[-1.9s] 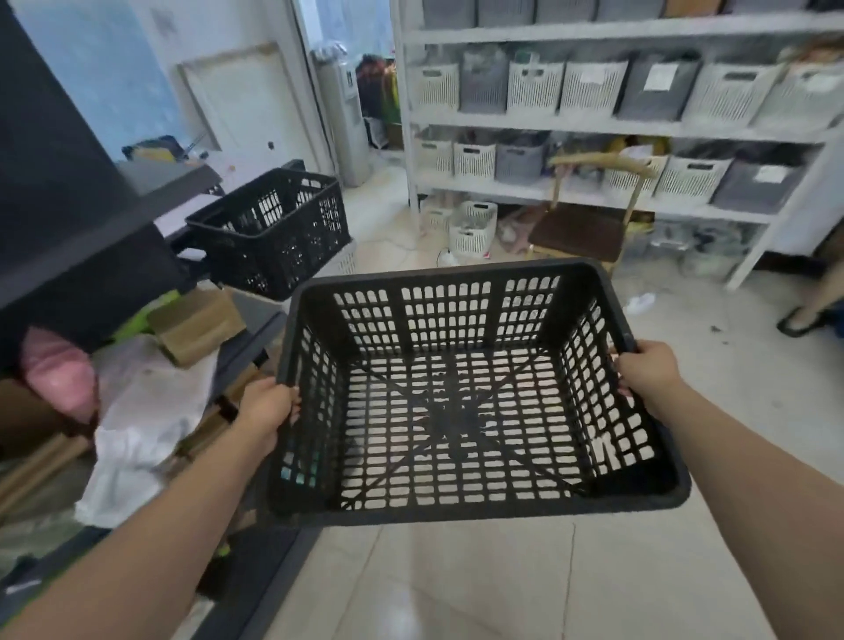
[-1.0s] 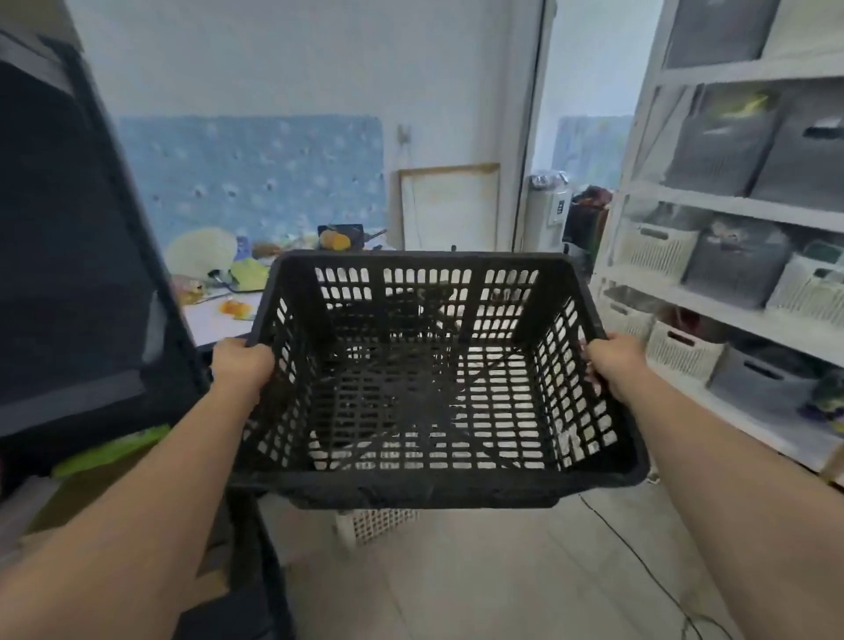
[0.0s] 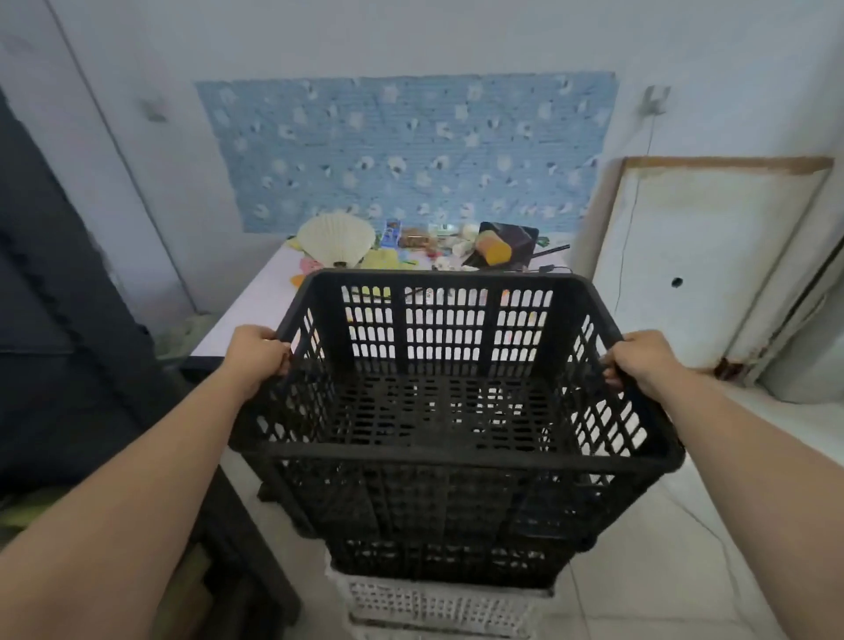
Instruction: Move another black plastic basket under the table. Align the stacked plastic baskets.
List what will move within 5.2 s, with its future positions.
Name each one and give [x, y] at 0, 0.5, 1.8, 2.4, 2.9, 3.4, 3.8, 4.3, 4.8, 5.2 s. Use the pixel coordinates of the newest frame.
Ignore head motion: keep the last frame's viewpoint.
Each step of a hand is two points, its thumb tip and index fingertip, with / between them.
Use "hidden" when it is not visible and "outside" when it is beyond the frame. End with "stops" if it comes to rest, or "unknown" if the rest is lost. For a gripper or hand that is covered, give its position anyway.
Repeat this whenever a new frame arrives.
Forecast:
black plastic basket: [451, 409] [455, 411] [445, 394] [446, 392] [442, 396] [442, 407] [444, 423] stops
black plastic basket: [446, 557] [446, 557] [446, 557] [446, 557] [447, 554] [450, 555] [444, 531] [443, 514] stops
left hand: [282, 350]/[285, 358] [296, 330]/[297, 338] [329, 489]/[321, 481] [337, 490]/[333, 487] [358, 533]/[323, 493] [361, 519]/[318, 495] [373, 574]/[327, 534] [374, 581]/[322, 547] [379, 581]/[335, 544] [379, 583]/[331, 543]
right hand: [612, 365]/[608, 360] [608, 354]/[605, 354] [556, 509]/[575, 487] [566, 514]/[583, 487] [556, 549]/[587, 501] [549, 535]/[591, 500] [524, 602]/[561, 551] [511, 599]/[557, 555] [511, 596]/[556, 547] [514, 598]/[567, 562]

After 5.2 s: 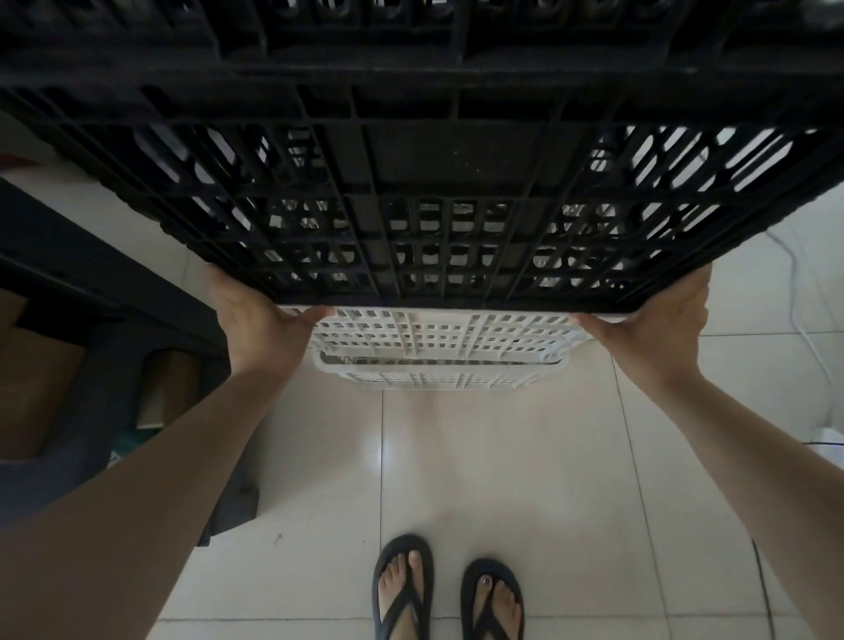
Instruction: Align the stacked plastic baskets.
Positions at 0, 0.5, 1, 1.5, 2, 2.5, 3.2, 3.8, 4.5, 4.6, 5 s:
black plastic basket: [446, 198] [441, 193] [438, 185] [424, 204] [424, 204] hidden hidden hidden hidden hidden hidden
white plastic basket: [446, 334] [446, 334] [446, 334] [446, 334] [428, 330] [450, 330] [435, 330] [433, 330] [433, 335] stops
white plastic basket: [442, 376] [442, 376] [442, 376] [442, 376] [440, 392] [452, 400] [441, 404] stops
left hand: [333, 305]/[226, 246] [326, 309]/[240, 262] [339, 316]/[251, 283] [368, 378]/[306, 330] [378, 380]/[302, 331] [373, 377]/[300, 337] [371, 377]/[306, 336] [367, 375]/[311, 343] [368, 377]/[310, 346] [368, 377]/[309, 347] [371, 379]/[315, 356]
right hand: [572, 309]/[687, 243] [566, 320]/[658, 260] [583, 312]/[667, 249] [553, 355]/[604, 312] [524, 373]/[579, 319] [519, 368]/[594, 326] [517, 371]/[596, 328] [519, 367]/[596, 328] [518, 369]/[603, 335] [519, 367]/[601, 336] [521, 368]/[599, 341]

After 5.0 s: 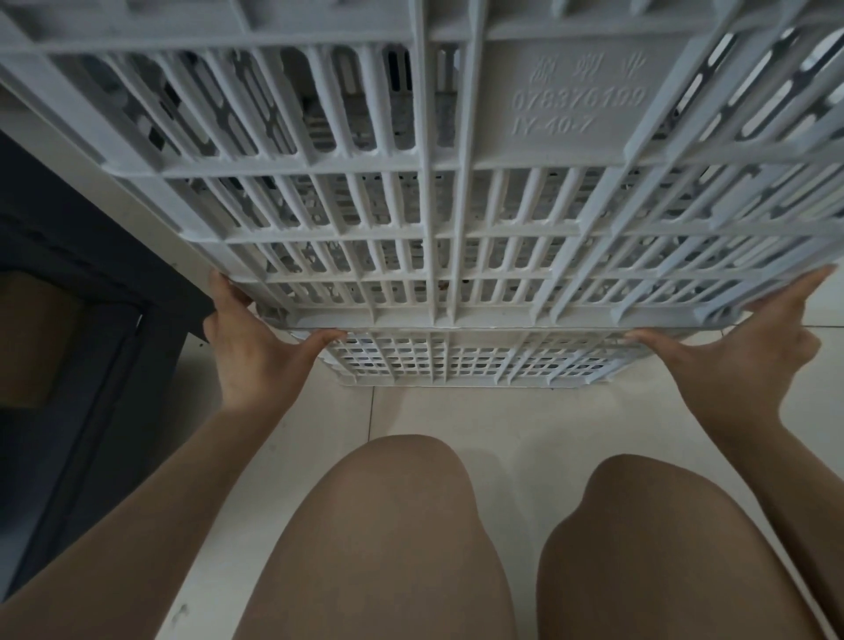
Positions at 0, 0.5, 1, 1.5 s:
white plastic basket: [481, 172] [488, 164] [492, 102] [478, 86]
white plastic basket: [481, 359] [479, 356] [469, 304] [472, 288]
left hand: [344, 330]/[236, 268] [342, 326]/[242, 266] [345, 264]/[244, 200] [346, 249]/[238, 176]
right hand: [628, 325]/[811, 265] [628, 324]/[811, 265] [598, 266]/[766, 197] [598, 247]/[760, 175]

